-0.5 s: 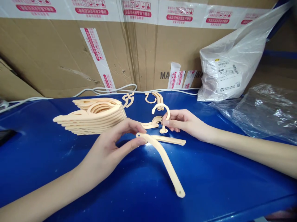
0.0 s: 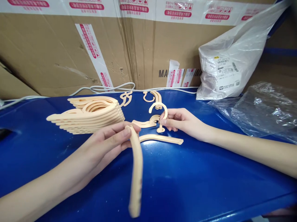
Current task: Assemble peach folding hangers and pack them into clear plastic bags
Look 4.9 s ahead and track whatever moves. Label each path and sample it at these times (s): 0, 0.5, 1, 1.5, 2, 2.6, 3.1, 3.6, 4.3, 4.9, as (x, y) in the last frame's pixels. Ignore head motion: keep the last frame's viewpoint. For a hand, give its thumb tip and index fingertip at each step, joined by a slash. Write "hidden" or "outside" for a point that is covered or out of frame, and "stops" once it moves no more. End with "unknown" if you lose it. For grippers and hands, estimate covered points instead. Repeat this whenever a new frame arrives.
peach hanger hook: (165, 111) (166, 111) (166, 107) (163, 112) (168, 105) (162, 105) (161, 106) (163, 106) stops
long peach hanger arm: (138, 165) (138, 148) (137, 134) (143, 131) (147, 126) stops
right hand: (159, 123)/(161, 126) (160, 122)/(162, 126) (159, 119)/(162, 123) (158, 124)/(158, 127) (162, 113)/(160, 104) (161, 116)/(155, 104) (160, 116)/(155, 103) (158, 116)/(157, 104) (158, 116)/(155, 99) (160, 114)/(156, 101)

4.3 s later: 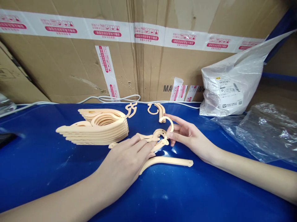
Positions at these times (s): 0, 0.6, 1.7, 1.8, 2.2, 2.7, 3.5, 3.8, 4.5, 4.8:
peach hanger hook: (171, 125) (172, 124) (174, 133) (165, 129) (155, 130) (154, 131) (154, 132) (155, 133) (155, 130) (156, 130)
long peach hanger arm: (157, 147) (156, 146) (152, 161) (142, 175) (126, 186) (124, 193) (123, 189) (126, 189) (126, 189) (127, 186)
long peach hanger arm: (165, 160) (165, 160) (162, 166) (164, 170) (161, 176) (168, 155) (166, 153) (166, 153) (163, 155) (162, 154)
left hand: (156, 152)/(157, 145) (156, 152)/(155, 146) (161, 161)/(156, 169) (162, 160)/(157, 164) (161, 158)/(160, 150) (162, 154)/(160, 159) (157, 148)/(163, 146) (158, 151)/(162, 148) stops
right hand: (165, 134)/(162, 116) (167, 132)/(163, 118) (166, 156)/(166, 122) (164, 156)/(166, 128) (163, 185)/(163, 173) (170, 156)/(168, 158) (164, 161)/(166, 162) (164, 160)/(163, 156) (165, 164)/(164, 158) (165, 163)/(168, 160)

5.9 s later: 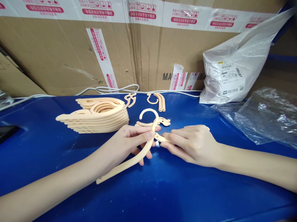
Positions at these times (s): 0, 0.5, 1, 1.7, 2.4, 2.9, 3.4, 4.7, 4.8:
peach hanger hook: (156, 115) (157, 116) (161, 120) (156, 124) (166, 119) (167, 118) (169, 119) (168, 120) (167, 121)
long peach hanger arm: (129, 163) (129, 165) (128, 166) (129, 169) (167, 142) (168, 138) (171, 136) (160, 140) (160, 144)
long peach hanger arm: (162, 139) (162, 139) (171, 141) (158, 122) (166, 112) (167, 113) (168, 113) (169, 117) (169, 117)
small peach hanger end piece: (155, 125) (155, 125) (155, 125) (155, 125) (155, 125) (155, 125) (160, 123) (148, 143) (144, 146)
small peach hanger end piece: (161, 120) (161, 120) (161, 120) (161, 120) (161, 120) (161, 120) (161, 120) (153, 131) (150, 130)
left hand: (160, 133)/(160, 143) (162, 138)/(160, 145) (162, 143)/(166, 145) (164, 143)/(160, 155) (162, 146)/(163, 146) (152, 140)/(159, 136) (159, 145)/(161, 126) (140, 136)/(142, 136) (141, 133)/(142, 134)
right hand: (164, 144)/(164, 140) (164, 144)/(169, 144) (163, 148)/(166, 141) (162, 145)/(156, 133) (176, 120)/(168, 119) (176, 118)/(168, 117) (176, 117)/(168, 117) (163, 143)/(168, 141) (163, 146)/(167, 143)

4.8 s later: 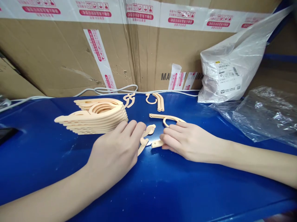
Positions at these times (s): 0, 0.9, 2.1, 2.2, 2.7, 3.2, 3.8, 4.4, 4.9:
peach hanger hook: (165, 121) (170, 117) (171, 117) (170, 118) (168, 122) (168, 122) (170, 121) stops
long peach hanger arm: (159, 144) (165, 136) (163, 141) (163, 140) (163, 141) (163, 145) (163, 145) (162, 147) (162, 148)
long peach hanger arm: (167, 117) (173, 111) (173, 110) (173, 111) (172, 116) (171, 116) (174, 114) (175, 111) (175, 114)
small peach hanger end piece: (143, 146) (145, 139) (151, 143) (151, 144) (151, 145) (148, 149) (148, 149) (146, 152) (146, 154)
left hand: (140, 133)/(141, 134) (145, 140)/(143, 145) (151, 142)/(144, 144) (147, 140)/(144, 142) (153, 144)/(142, 146) (152, 146)/(140, 153) (152, 145)/(142, 151) (151, 149)/(140, 154) (149, 151)/(138, 157)
right hand: (162, 145)/(166, 142) (164, 141)/(163, 134) (166, 145)/(161, 136) (166, 145)/(161, 136) (166, 145)/(159, 138) (166, 148)/(157, 141) (165, 149)/(159, 140) (165, 151)/(159, 141) (163, 152)/(158, 143)

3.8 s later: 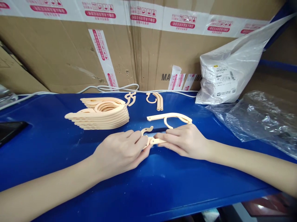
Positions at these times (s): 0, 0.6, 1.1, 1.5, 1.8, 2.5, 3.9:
peach hanger hook: (166, 121) (167, 121) (167, 122) (168, 124) (167, 125) (167, 125) (158, 117)
long peach hanger arm: (160, 141) (159, 142) (159, 143) (159, 144) (159, 143) (160, 142) (166, 138)
long peach hanger arm: (170, 115) (171, 113) (171, 115) (172, 117) (171, 118) (170, 118) (159, 113)
small peach hanger end piece: (147, 143) (146, 145) (146, 146) (147, 147) (145, 147) (145, 147) (148, 149)
left hand: (150, 141)/(142, 145) (149, 144)/(141, 148) (148, 145)/(139, 150) (149, 147)/(139, 152) (149, 145)/(138, 152) (152, 144)/(138, 151) (156, 148)/(143, 150)
right hand: (161, 144)/(156, 137) (161, 146)/(156, 137) (159, 146)/(156, 139) (161, 148)/(156, 140) (161, 146)/(155, 139) (161, 145)/(155, 138) (172, 116)/(167, 125)

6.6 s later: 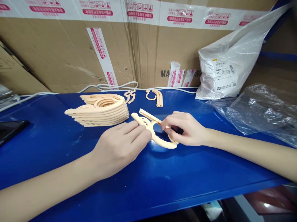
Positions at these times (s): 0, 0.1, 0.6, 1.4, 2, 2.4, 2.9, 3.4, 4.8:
peach hanger hook: hidden hidden (144, 127) (148, 124) (149, 128) (148, 133) (146, 132) (144, 132) hidden
long peach hanger arm: (155, 138) (154, 137) (138, 117) (141, 121) (144, 122) (147, 125) (146, 123) (145, 121) (147, 116)
long peach hanger arm: (157, 120) (157, 118) (154, 120) (152, 136) (152, 140) (151, 144) (147, 139) (151, 140) (151, 131)
small peach hanger end piece: (143, 122) (145, 118) (147, 108) (150, 116) (152, 121) (151, 127) (150, 125) (149, 123) hidden
small peach hanger end piece: (146, 126) (146, 126) (146, 126) (156, 129) (163, 122) (174, 122) (179, 140) (179, 141) (162, 115)
left hand: (147, 133)/(145, 141) (146, 132)/(141, 141) (146, 127)/(133, 133) (141, 127)/(142, 123) (144, 128)/(140, 128) (143, 132)/(143, 125) (137, 128)/(140, 130) (142, 131)/(142, 129) (151, 134)/(146, 139)
right hand: (167, 130)/(165, 133) (165, 132)/(164, 133) (160, 149)/(147, 134) (161, 131)/(152, 113) (167, 108)/(170, 96) (170, 105)/(170, 98) (160, 126)/(162, 128) (160, 124)/(172, 124) (163, 112)/(167, 120)

